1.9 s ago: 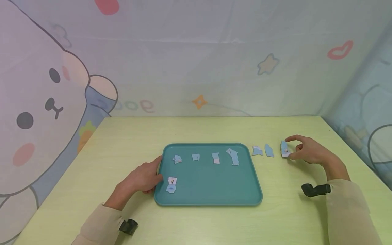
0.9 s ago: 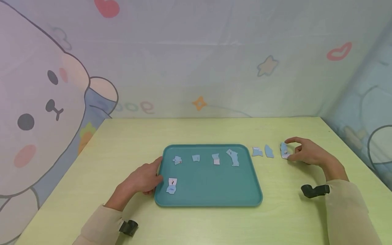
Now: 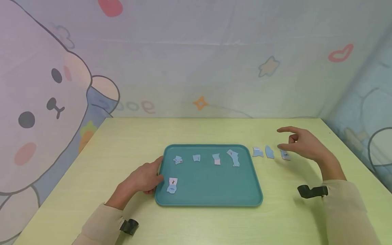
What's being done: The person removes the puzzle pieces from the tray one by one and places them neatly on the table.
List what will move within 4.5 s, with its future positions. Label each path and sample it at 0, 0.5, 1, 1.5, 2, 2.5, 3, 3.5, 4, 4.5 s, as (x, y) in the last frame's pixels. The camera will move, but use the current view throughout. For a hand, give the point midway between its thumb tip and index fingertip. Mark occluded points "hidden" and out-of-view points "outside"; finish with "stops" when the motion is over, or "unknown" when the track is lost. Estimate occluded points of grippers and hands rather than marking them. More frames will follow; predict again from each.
right hand: (271, 139) (256, 137) (247, 138) (241, 140) (231, 145) (225, 149) (211, 153) (196, 160) (188, 165) (182, 168)

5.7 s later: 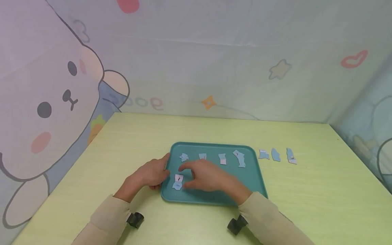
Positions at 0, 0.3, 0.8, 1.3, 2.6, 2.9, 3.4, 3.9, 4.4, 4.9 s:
blue and white puzzle piece with red mark: (178, 182) (178, 182) (178, 183) (179, 182) (184, 173) (190, 170) (202, 169) (212, 161) (222, 153) (230, 149)
right hand: (181, 175) (180, 177) (178, 178) (178, 178) (183, 169) (188, 167) (200, 165) (210, 158) (218, 151) (227, 146)

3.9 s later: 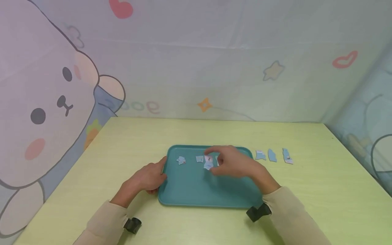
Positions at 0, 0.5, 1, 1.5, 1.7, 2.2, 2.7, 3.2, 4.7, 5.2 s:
blue and white puzzle piece with red mark: (208, 163) (218, 155) (226, 150) (237, 148) (244, 146) (255, 146) (264, 145) (271, 147) (290, 149) (294, 149)
right hand: (206, 160) (215, 153) (223, 148) (233, 147) (239, 145) (250, 145) (259, 144) (264, 145) (281, 147) (285, 148)

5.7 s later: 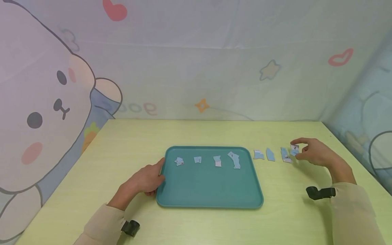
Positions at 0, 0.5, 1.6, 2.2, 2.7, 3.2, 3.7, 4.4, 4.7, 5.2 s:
right hand: (286, 148) (286, 150) (286, 146) (276, 142) (266, 143) (256, 146) (238, 156) (232, 159) stops

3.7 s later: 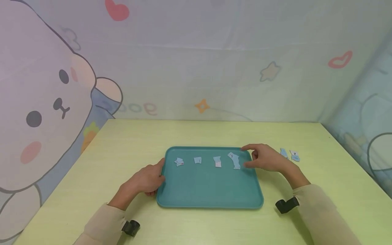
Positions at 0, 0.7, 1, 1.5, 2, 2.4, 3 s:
right hand: (238, 156) (231, 160) stops

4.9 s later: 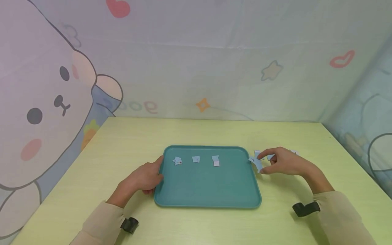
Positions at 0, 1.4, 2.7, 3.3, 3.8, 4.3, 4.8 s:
long bent blue puzzle piece: (257, 164) (263, 171) (264, 172) (266, 176) stops
right hand: (254, 163) (260, 169) (259, 170) (253, 159) (244, 157) (232, 157) (223, 159)

